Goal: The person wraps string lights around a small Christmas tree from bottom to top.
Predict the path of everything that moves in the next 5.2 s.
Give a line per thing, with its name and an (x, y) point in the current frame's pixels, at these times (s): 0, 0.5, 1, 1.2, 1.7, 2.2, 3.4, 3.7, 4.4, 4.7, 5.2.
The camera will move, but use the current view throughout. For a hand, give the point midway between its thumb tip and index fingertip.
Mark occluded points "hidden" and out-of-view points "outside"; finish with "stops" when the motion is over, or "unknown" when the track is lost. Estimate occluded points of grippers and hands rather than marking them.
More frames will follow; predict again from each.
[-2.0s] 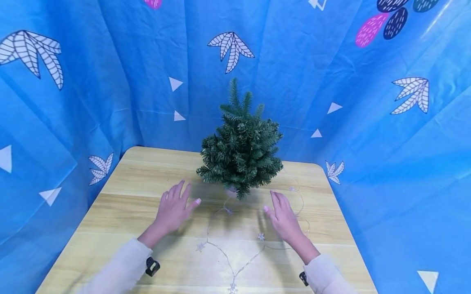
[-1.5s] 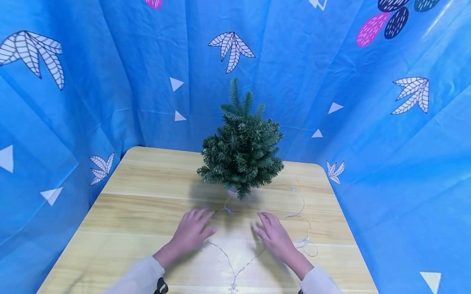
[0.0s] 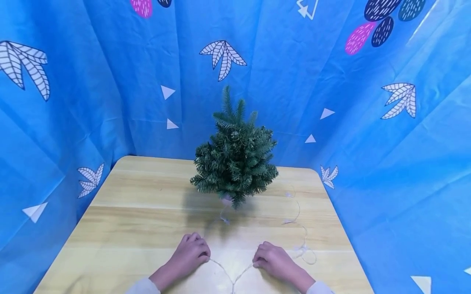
star string lights: (247, 270) (244, 250) (247, 234) (247, 226) (247, 217) (247, 212) (248, 192) (251, 188) (261, 187) (265, 187) (265, 194)
left hand: (206, 260) (202, 252) (200, 241) (197, 234) (193, 226) (184, 213) (184, 182) (189, 177) (199, 171) (200, 172) (223, 178)
right hand: (251, 265) (261, 251) (270, 233) (271, 227) (274, 219) (274, 214) (282, 203) (287, 198) (300, 194) (302, 192) (297, 189)

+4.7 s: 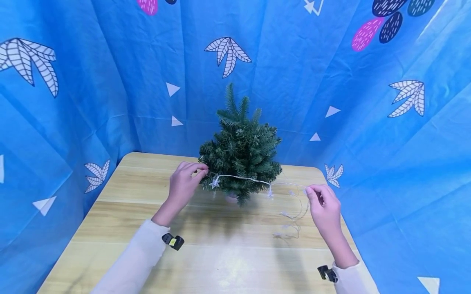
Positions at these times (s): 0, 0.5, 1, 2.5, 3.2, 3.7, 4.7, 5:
star string lights: (270, 185) (269, 189) (290, 182) (293, 174) (296, 170) (299, 166) (302, 167) (302, 167)
left hand: (204, 169) (227, 175) (286, 183) (288, 175) (289, 175) (290, 177) (291, 181) (292, 182)
right hand: (306, 191) (301, 187) (298, 186) (299, 167) (305, 157) (316, 148) (328, 138) (333, 131)

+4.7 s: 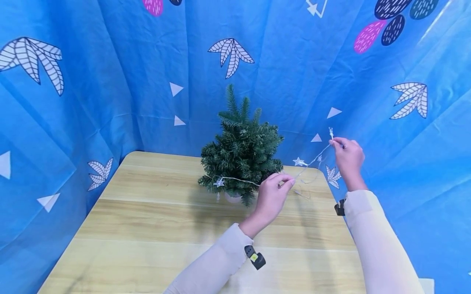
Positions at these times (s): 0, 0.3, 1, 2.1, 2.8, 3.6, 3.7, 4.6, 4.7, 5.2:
star string lights: (304, 167) (304, 167) (302, 169) (307, 142) (305, 140) (309, 117) (309, 117) (304, 114) (303, 113) (297, 112)
left hand: (293, 181) (293, 181) (290, 180) (314, 121) (314, 116) (303, 109) (302, 108) (295, 107) (291, 107) (284, 106)
right hand: (330, 139) (335, 132) (336, 127) (320, 122) (316, 116) (322, 121) (323, 122) (327, 140) (330, 143) (343, 151)

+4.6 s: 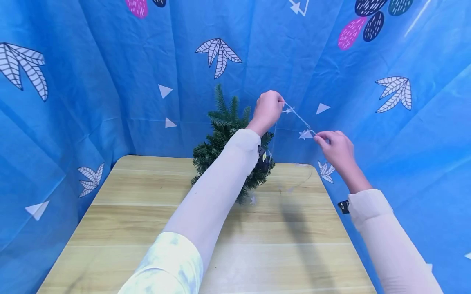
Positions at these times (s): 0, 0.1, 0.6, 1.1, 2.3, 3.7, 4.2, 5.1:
star string lights: (291, 111) (290, 111) (284, 110) (288, 140) (292, 143) (269, 93) (266, 92) (258, 94)
left hand: (281, 105) (278, 105) (271, 104) (278, 108) (297, 114) (259, 75) (253, 73) (240, 70)
right hand: (314, 136) (317, 139) (330, 146) (333, 136) (299, 121) (291, 133) stops

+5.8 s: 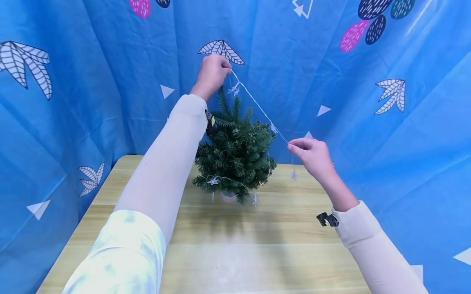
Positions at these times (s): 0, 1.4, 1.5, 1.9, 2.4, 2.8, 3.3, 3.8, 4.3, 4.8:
star string lights: (252, 98) (229, 111) (227, 112) (220, 122) (212, 138) (212, 151) (221, 157) (233, 156) (239, 156) (241, 154)
left hand: (228, 67) (195, 70) (192, 72) (184, 81) (175, 99) (176, 111) (185, 127) (197, 138) (205, 144) (207, 138)
right hand: (285, 145) (264, 153) (263, 155) (257, 164) (255, 180) (255, 188) (273, 173) (294, 159) (307, 148) (306, 140)

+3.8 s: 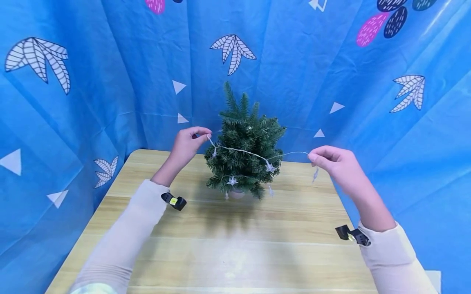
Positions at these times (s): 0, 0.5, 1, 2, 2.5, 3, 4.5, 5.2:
star string lights: (244, 152) (249, 152) (252, 150) (272, 150) (272, 149) (272, 143) (267, 140) (267, 143)
left hand: (208, 133) (216, 139) (218, 134) (264, 147) (264, 148) (262, 145) stops
right hand: (306, 157) (319, 145) (319, 137) (305, 129) (304, 124) (306, 114) (263, 98) (262, 112)

